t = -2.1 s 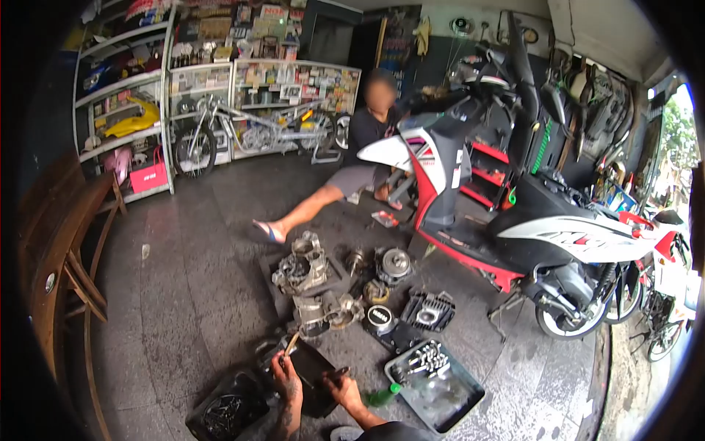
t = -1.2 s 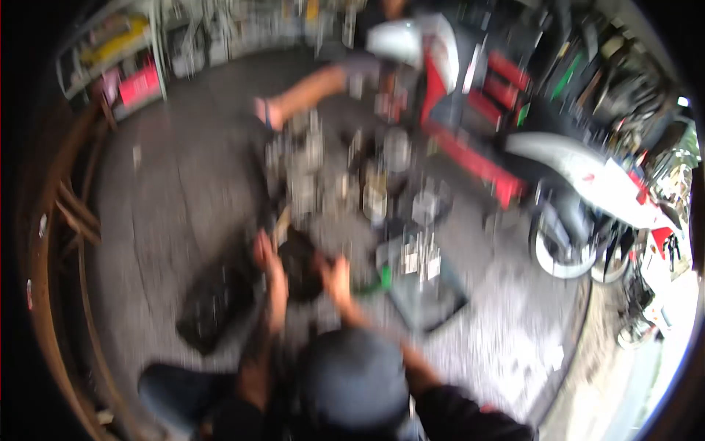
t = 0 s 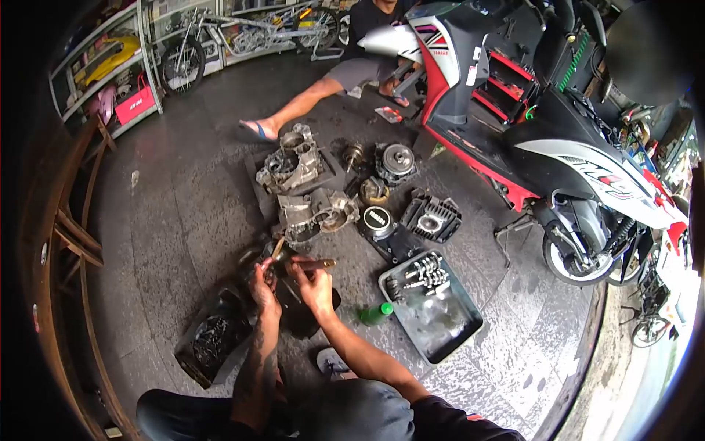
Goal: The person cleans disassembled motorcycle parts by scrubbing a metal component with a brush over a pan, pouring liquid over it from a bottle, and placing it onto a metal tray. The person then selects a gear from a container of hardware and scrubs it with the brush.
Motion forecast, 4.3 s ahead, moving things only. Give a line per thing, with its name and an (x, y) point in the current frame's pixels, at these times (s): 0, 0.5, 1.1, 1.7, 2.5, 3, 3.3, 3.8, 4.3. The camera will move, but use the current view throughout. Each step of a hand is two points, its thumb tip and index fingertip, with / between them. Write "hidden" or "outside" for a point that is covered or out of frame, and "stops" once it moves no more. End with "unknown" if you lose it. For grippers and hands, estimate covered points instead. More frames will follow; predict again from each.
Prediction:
wooden-handled brush: (311, 266) (309, 286) (312, 267) (307, 291) (289, 252) (279, 268) (274, 266) (312, 283) (306, 284)
right hand: (296, 266)/(297, 261) (311, 297)/(309, 287) (292, 263)/(291, 261) (304, 299)/(305, 284) (277, 266)/(279, 259) (273, 276)/(276, 271) (267, 277)/(274, 275) (293, 283)/(292, 278) (302, 289)/(304, 284)

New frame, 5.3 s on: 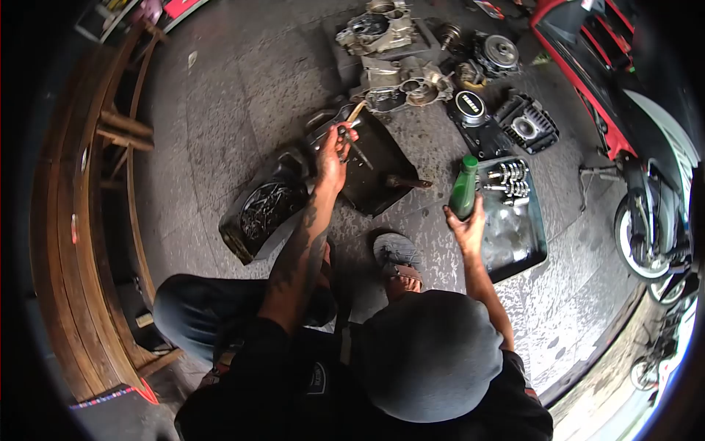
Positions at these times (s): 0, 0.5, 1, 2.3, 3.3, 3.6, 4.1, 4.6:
green plastic bottle: (464, 191) (409, 168) (397, 152) (385, 151) (385, 141) (388, 134) (387, 134) (400, 141)
right hand: (446, 209)/(469, 189) (436, 195)/(440, 158) (428, 172)/(429, 139) (423, 166)/(417, 133) (425, 161)/(418, 124) (427, 153)/(423, 118) (425, 150)/(423, 118) (430, 162)/(437, 134)

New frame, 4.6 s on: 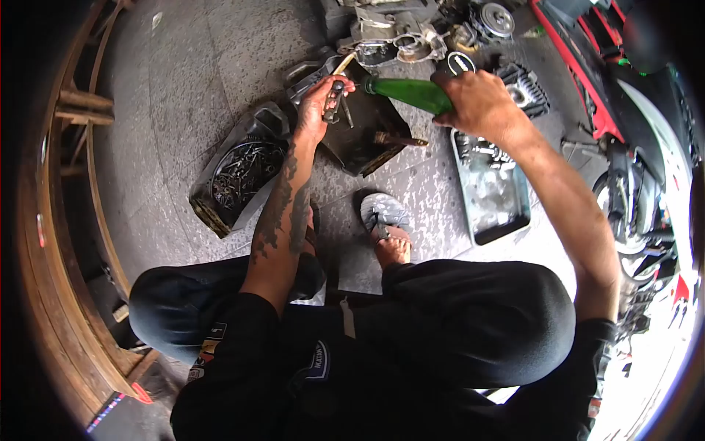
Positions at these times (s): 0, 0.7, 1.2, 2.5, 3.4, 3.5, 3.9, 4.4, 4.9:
long metal shaft with lever plate: (343, 104) (355, 105) stops
green plastic bottle: (412, 94) (420, 109) (420, 110) (418, 100) (416, 102) (417, 104) (428, 99) (424, 96) (437, 112)
left hand: (330, 77)/(347, 80) (337, 77)/(354, 80) (338, 76)/(354, 77) (338, 76)/(354, 78) (338, 74)/(356, 76) (338, 74)/(357, 78) (342, 75)/(353, 76) stops
right hand: (441, 119)/(449, 91) (452, 132)/(452, 108) (451, 132)/(456, 113) (455, 123)/(462, 104) (453, 126)/(461, 107) (451, 132)/(460, 109) (463, 126)/(471, 98) (455, 121)/(457, 90) (457, 144)/(464, 114)

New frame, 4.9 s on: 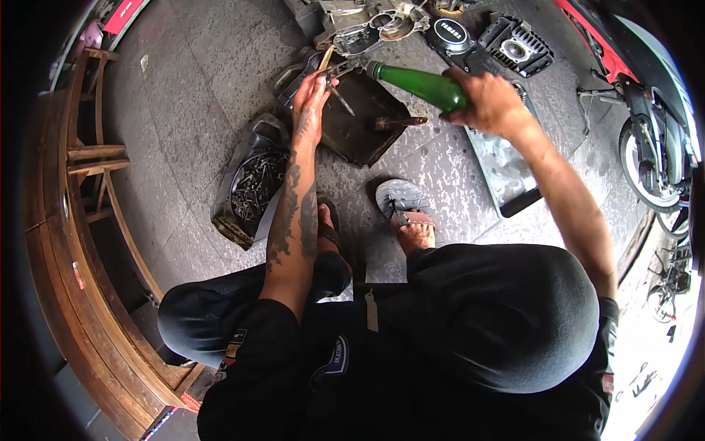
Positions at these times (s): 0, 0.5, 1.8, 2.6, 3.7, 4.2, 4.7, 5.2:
long metal shaft with lever plate: (338, 95) (340, 90) (352, 85) (532, 138) (528, 146) (500, 169) hidden hidden
green plastic bottle: (422, 86) (451, 155) (448, 174) stops
left hand: (318, 76)/(326, 67) (332, 81)/(327, 72) (335, 59)/(333, 51) (542, 98)/(535, 105) (533, 109)/(518, 111) (491, 131)/(487, 142) (522, 162)/(514, 160) (410, 34)/(416, 34)
right hand: (449, 115)/(450, 81) (435, 174)/(462, 151) (480, 215)/(511, 195) (541, 268)/(549, 274) (540, 265)/(547, 271) (538, 265)/(546, 270) (504, 229)/(511, 222) (418, 227)/(422, 226)

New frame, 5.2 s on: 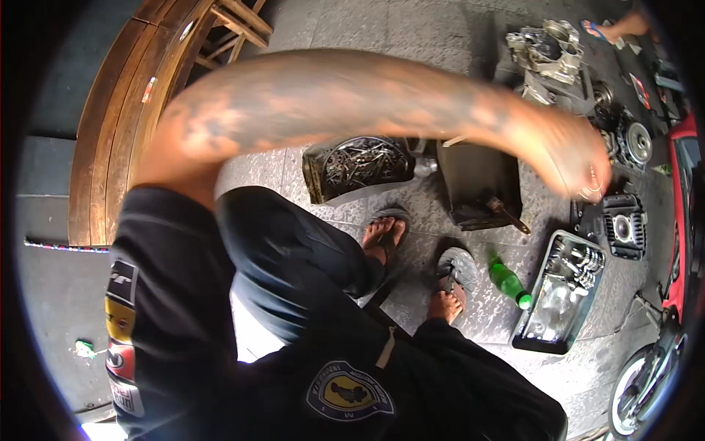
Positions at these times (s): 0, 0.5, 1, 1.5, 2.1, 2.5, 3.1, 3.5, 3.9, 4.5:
short metal gear spindle: hidden hidden hidden (344, 149) (341, 144) (342, 139) (344, 132) (397, 117) (444, 111) (469, 137)
left hand: (593, 195)/(592, 192) (342, 164)/(340, 155) (346, 161)/(342, 149) (336, 154)/(341, 152) (324, 150)/(343, 145) (342, 157)/(352, 144) (336, 147)/(349, 134) (367, 128)/(397, 120) (416, 116)/(445, 113) (456, 139)/(461, 137)
right hand: (447, 297)/(450, 298) (564, 225)/(553, 212) (557, 229)/(550, 219) (448, 183)/(437, 170) (343, 126)/(349, 125) (351, 142)/(355, 140) (337, 127)/(348, 121) (412, 89)/(422, 95) (460, 84)/(473, 92) (509, 209)/(510, 195)

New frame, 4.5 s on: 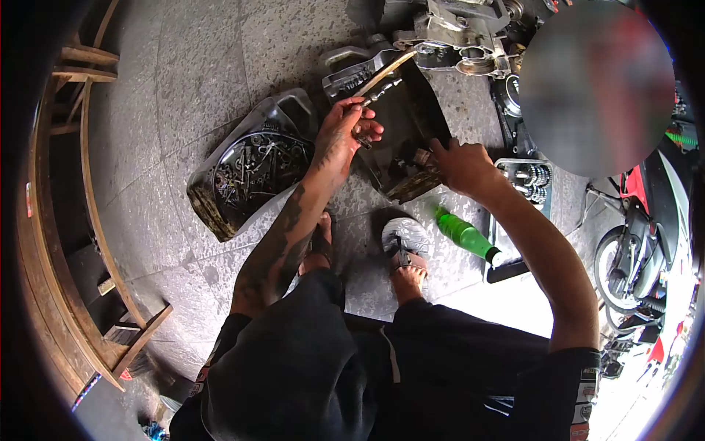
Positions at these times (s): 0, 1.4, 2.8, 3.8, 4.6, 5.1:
wooden-handled brush: (427, 160) (422, 128) (435, 135) hidden hidden (416, 139)
short metal gear spindle: (374, 97) (385, 115) (383, 113) (376, 112) (379, 115) (381, 117)
left hand: (358, 105)/(364, 100) (376, 110)/(379, 111) (373, 112)/(375, 109) (356, 111)/(360, 107) (354, 95)/(356, 94) (374, 107)/(371, 106)
right hand: (445, 165)/(440, 147) (407, 127)/(413, 128) (421, 126)/(428, 127) (395, 169)/(394, 165) (446, 178)/(468, 157) (418, 148)/(426, 134)

